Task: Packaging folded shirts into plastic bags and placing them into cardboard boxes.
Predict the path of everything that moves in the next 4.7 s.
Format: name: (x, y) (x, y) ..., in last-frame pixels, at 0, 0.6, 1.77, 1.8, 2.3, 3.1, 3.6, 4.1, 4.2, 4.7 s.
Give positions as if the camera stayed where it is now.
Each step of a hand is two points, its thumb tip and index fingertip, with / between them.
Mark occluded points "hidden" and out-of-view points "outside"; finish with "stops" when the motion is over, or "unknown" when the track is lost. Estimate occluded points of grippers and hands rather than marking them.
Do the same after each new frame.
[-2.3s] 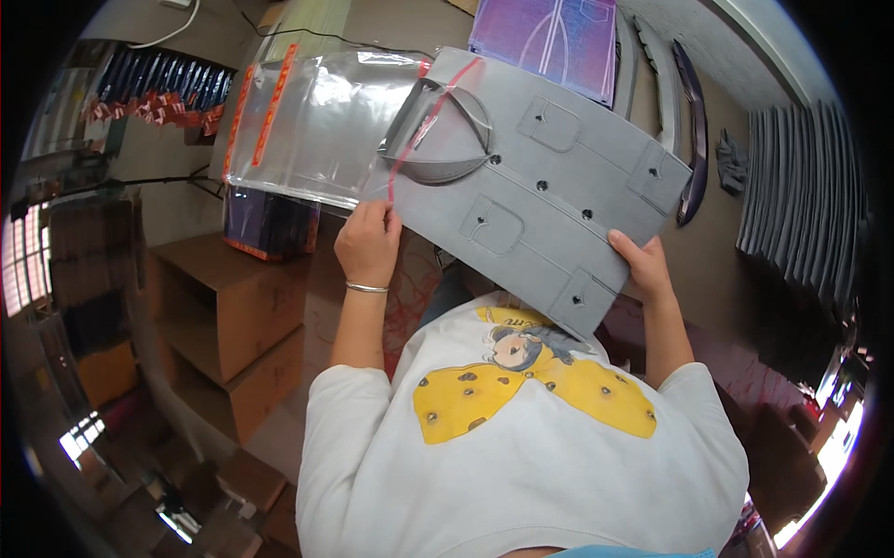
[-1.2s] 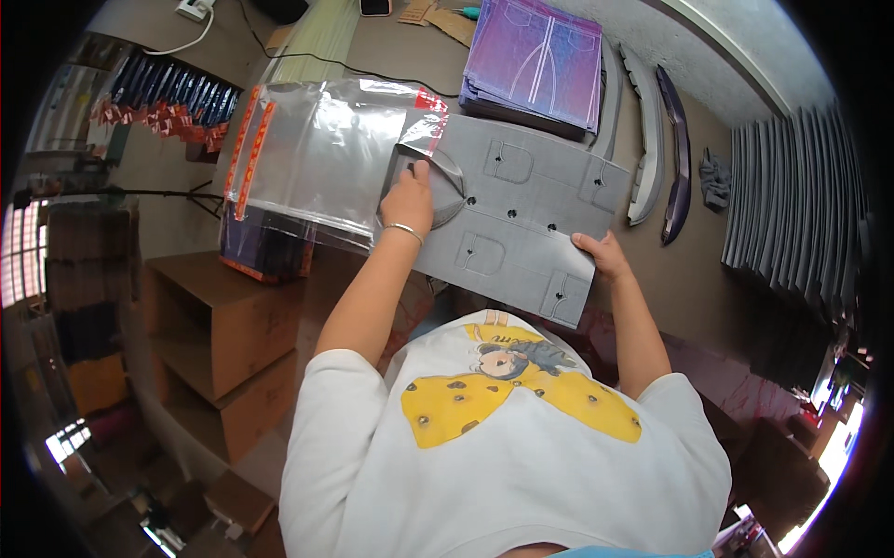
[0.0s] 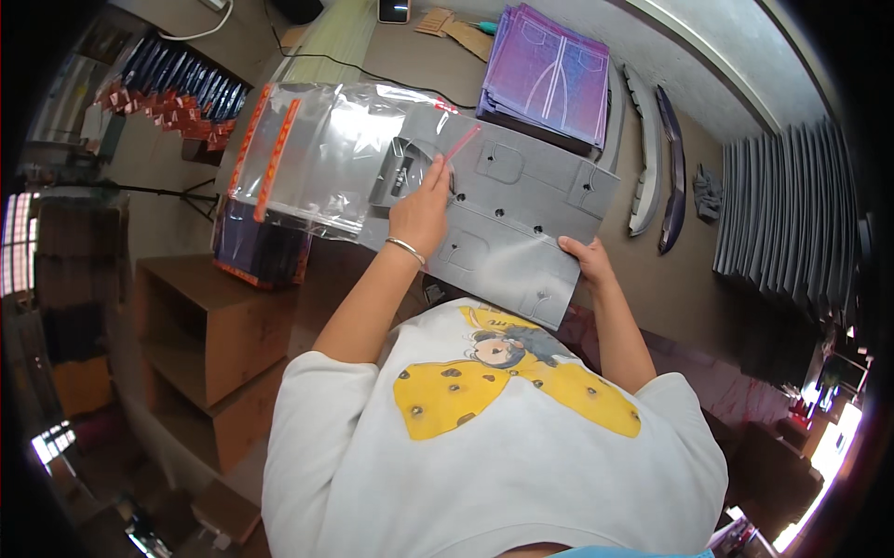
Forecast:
gray folded shirt: (492, 213) (466, 212) (350, 164) (348, 166) (344, 160) (344, 160) (361, 166) (387, 167) (387, 163) (383, 168)
clear plastic bag with orange header: (356, 165) (338, 159) (359, 156) (356, 158) (356, 159) (340, 152) (354, 163) (379, 164) stops
purple folded paper trousers: (549, 73) (549, 73) (549, 73) (549, 73) (573, 82) (453, 211) (338, 156) (364, 148) stops
red adhesive backing strip: (458, 145) (468, 149) hidden hidden (452, 194) (447, 211) (443, 221) (516, 287) hidden hidden
left hand: (432, 207)/(442, 169) (432, 208)/(452, 173) (415, 213)/(400, 167) (414, 220)/(400, 179) (404, 202)/(394, 201) (407, 183)/(401, 182) (419, 218)/(411, 209) (432, 235)/(427, 219) (431, 242)/(427, 224) (382, 263)/(371, 267)
right hand: (561, 240)/(562, 228) (537, 241)/(543, 228) (448, 164)/(440, 156) (467, 158)/(458, 148) (627, 116)/(627, 114) (518, 206)/(513, 211) (458, 203)/(455, 200) (543, 294)/(535, 293) (580, 326)/(577, 329) (484, 198)/(482, 181)

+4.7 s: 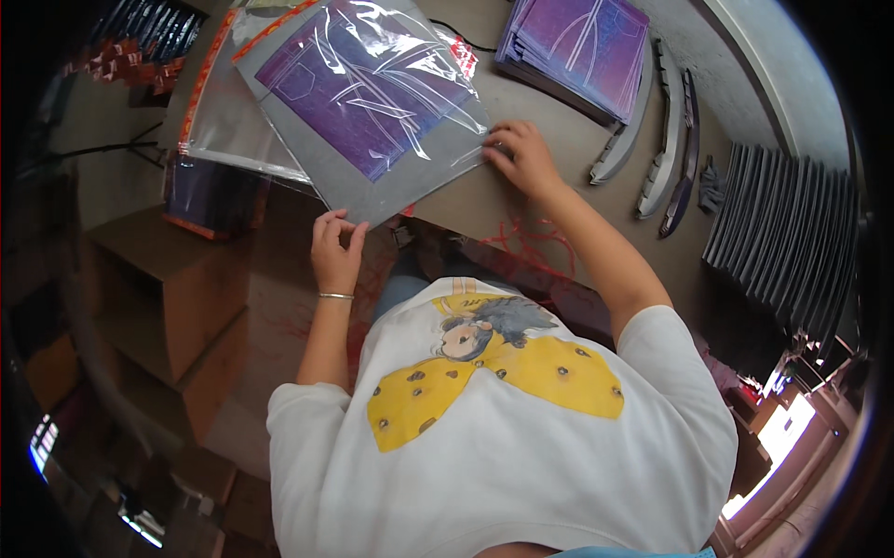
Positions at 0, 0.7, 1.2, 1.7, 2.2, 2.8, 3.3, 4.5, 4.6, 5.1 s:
gray folded shirt: (366, 109) (366, 103) (658, 308) (554, 384) (638, 422) (638, 422) hidden hidden hidden hidden
clear plastic bag with orange header: (366, 109) (367, 103) (665, 310) (555, 384) (638, 422) (638, 422) hidden hidden hidden hidden
gray folded shirt: hidden hidden hidden hidden hidden (798, 362) (627, 231) (549, 213) (527, 214) (515, 162)
clear plastic bag with orange header: (235, 126) (235, 126) (235, 126) (235, 126) (235, 126) (235, 126) (235, 126) (317, 96) (320, 98) (311, 96)
red adhesive backing strip: hidden hidden hidden hidden hidden hidden hidden (396, 94) (398, 90) (382, 107)
left hand: (365, 227)/(352, 231) (346, 222)/(331, 196) (492, 260)/(513, 224) (554, 301)/(571, 278) (605, 323)/(614, 296) (787, 279)/(780, 293) (530, 185)/(512, 170) (364, 140)/(355, 128) (362, 143)/(359, 131) (337, 183)/(334, 176)
right hand: (490, 156)/(491, 137) (473, 190)/(471, 141) (612, 399)/(618, 391) (507, 388)/(508, 392) (752, 368)/(754, 362) (754, 426)/(760, 435) (652, 310)/(657, 290) (647, 260)/(642, 239) (637, 235)/(629, 216) (620, 205)/(614, 192)

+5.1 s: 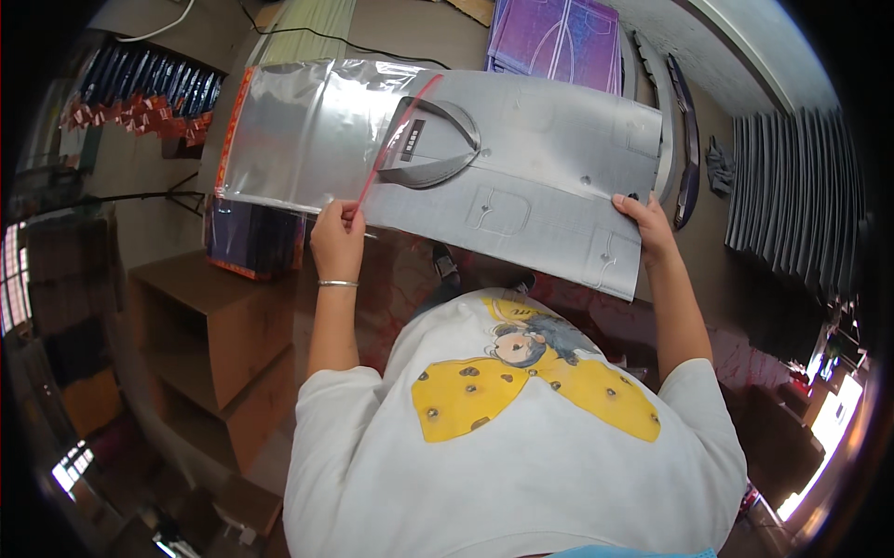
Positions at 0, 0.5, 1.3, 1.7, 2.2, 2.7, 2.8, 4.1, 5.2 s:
gray folded shirt: (514, 174) (515, 181) (503, 196) (522, 202) (512, 196) (504, 179) (501, 181) (381, 129) (371, 128)
clear plastic bag with orange header: (319, 137) (323, 133) (315, 156) (332, 143) (339, 139) (362, 124) (363, 127) (383, 128) (362, 134)
purple folded paper trousers: (559, 42) (559, 42) (559, 42) (559, 42) (559, 42) (559, 42) (559, 42) (559, 42) (546, 178)
red adhesive backing strip: (388, 142) (389, 135) (401, 122) (437, 124) (442, 120) (456, 111) (462, 112) (454, 200) (454, 195)
left hand: (357, 213)/(354, 207) (375, 226)/(370, 226) (403, 163)/(395, 150) (429, 174)/(428, 165) (431, 184)/(438, 147) (431, 182)/(442, 139) (436, 188)/(448, 144) (438, 190)/(421, 151) (419, 171)/(414, 169)
right hand: (618, 196)/(613, 187) (597, 221)/(595, 210) (576, 228)/(577, 214) (600, 243)/(598, 228) (591, 232)/(586, 220) (574, 221)/(570, 208) (575, 221)/(571, 207) (474, 141)/(468, 124) (632, 209)/(621, 207)

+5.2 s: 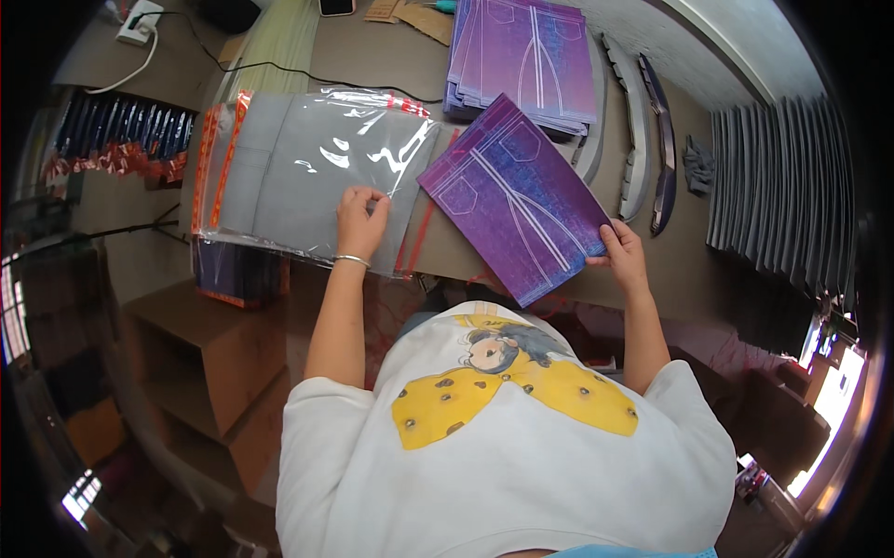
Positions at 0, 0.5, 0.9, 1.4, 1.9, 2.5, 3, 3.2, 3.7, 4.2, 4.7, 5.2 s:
gray folded shirt: (321, 179) (321, 179) (325, 191) (332, 187) (327, 190) (324, 193) (311, 166) (647, 197) (611, 486) (611, 416) (625, 404) (625, 404)
clear plastic bag with orange header: (324, 179) (338, 178) (332, 186) (337, 184) (330, 189) (330, 191) (310, 162) (614, 174) (611, 485) (610, 416) (625, 404) (625, 404)
purple folded paper trousers: (514, 199) (393, 203) (309, 185) (306, 181) (304, 182) (303, 184) (295, 141) (407, 243) (558, 384) (602, 427) (621, 415) (621, 415)
red adhesive backing strip: (423, 223) (433, 231) (441, 238) (544, 252) (424, 183) (466, 186) hidden hidden hidden hidden hidden hidden
gray folded shirt: hidden hidden hidden hidden hidden hidden hidden hidden hidden hidden (855, 269) (800, 328)
left hand: (387, 203)/(383, 201) (402, 204)/(397, 202) (415, 230)/(405, 218) (419, 245)/(407, 224) (374, 291)/(367, 299) (361, 293)/(337, 286) (323, 272)/(320, 227) (433, 254)/(439, 230) (541, 257)/(556, 244) (592, 295)/(606, 273) (743, 338)/(739, 314) (763, 315)/(773, 300)
right hand: (604, 225)/(592, 222) (470, 177)/(471, 174) (453, 214)/(451, 210) (548, 283)/(548, 280) (449, 230)/(433, 209) (416, 296)/(385, 275) (450, 163)/(423, 136) (691, 280)/(707, 254) (605, 519)/(606, 514) (645, 418)/(638, 415) (840, 321)/(848, 318) (812, 381)/(844, 369)

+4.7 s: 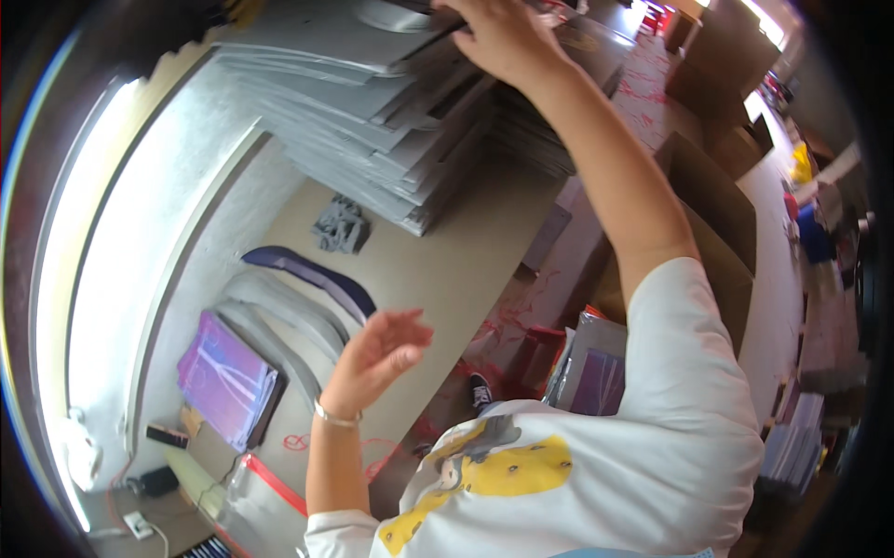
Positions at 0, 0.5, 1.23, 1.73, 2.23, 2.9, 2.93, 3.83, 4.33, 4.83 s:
gray folded shirt: (342, 28) (315, 320) (345, 439) (280, 482) (305, 521) (285, 495) (287, 496) (305, 474) stops
clear plastic bag with orange header: (265, 509) (265, 509) (272, 524) (269, 529) (270, 524) (265, 536) stops
left hand: (409, 352)/(411, 313) (339, 362)/(342, 314) (316, 505)/(313, 510) (297, 522)/(302, 524) (306, 521)/(304, 513) (318, 544)/(317, 543) (318, 545)/(317, 545) (295, 509)/(290, 516) (282, 496)/(278, 494) (295, 504)/(277, 491)
right hand: (465, 28)/(453, 7) (527, 160)/(455, 58) (413, 365)/(410, 351) (352, 434)/(367, 433) (326, 443)/(327, 428) (303, 434)/(304, 423) (305, 436)/(306, 424) (337, 426)/(338, 417) (339, 428)/(339, 414) (330, 416)/(329, 404)

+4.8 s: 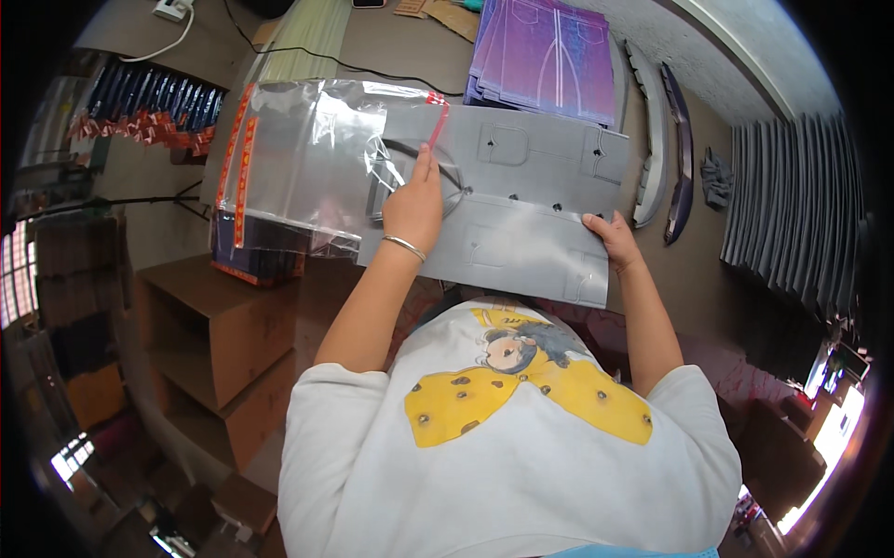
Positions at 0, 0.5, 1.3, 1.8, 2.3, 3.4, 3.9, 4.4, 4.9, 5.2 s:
gray folded shirt: (500, 199) (500, 204) (465, 185) (418, 173) (430, 167) (356, 157) (321, 169) stops
clear plastic bag with orange header: (332, 167) (336, 166) (345, 162) (379, 164) (359, 158) (346, 165) (323, 168) (324, 162) (335, 172) (342, 172)
purple folded paper trousers: (548, 59) (548, 59) (548, 59) (548, 59) (548, 59) (548, 59) (578, 57) (475, 211) (341, 191) (320, 190)
left hand: (425, 194)/(427, 160) (423, 200)/(430, 157) (424, 190)/(432, 143) (478, 202)/(493, 153) (462, 202)/(481, 153) (431, 215)/(405, 176) (401, 198)/(390, 196) (392, 187)/(384, 186) (411, 200)/(401, 197) (424, 205)/(414, 202)
right hand: (586, 218)/(583, 206) (582, 228)/(580, 221) (552, 212)/(550, 198) (511, 203)/(507, 193) (522, 201)/(519, 191) (483, 141)/(472, 123) (639, 103)/(632, 100) (554, 214)/(545, 215) (423, 168)/(423, 166) (405, 177)/(411, 157)

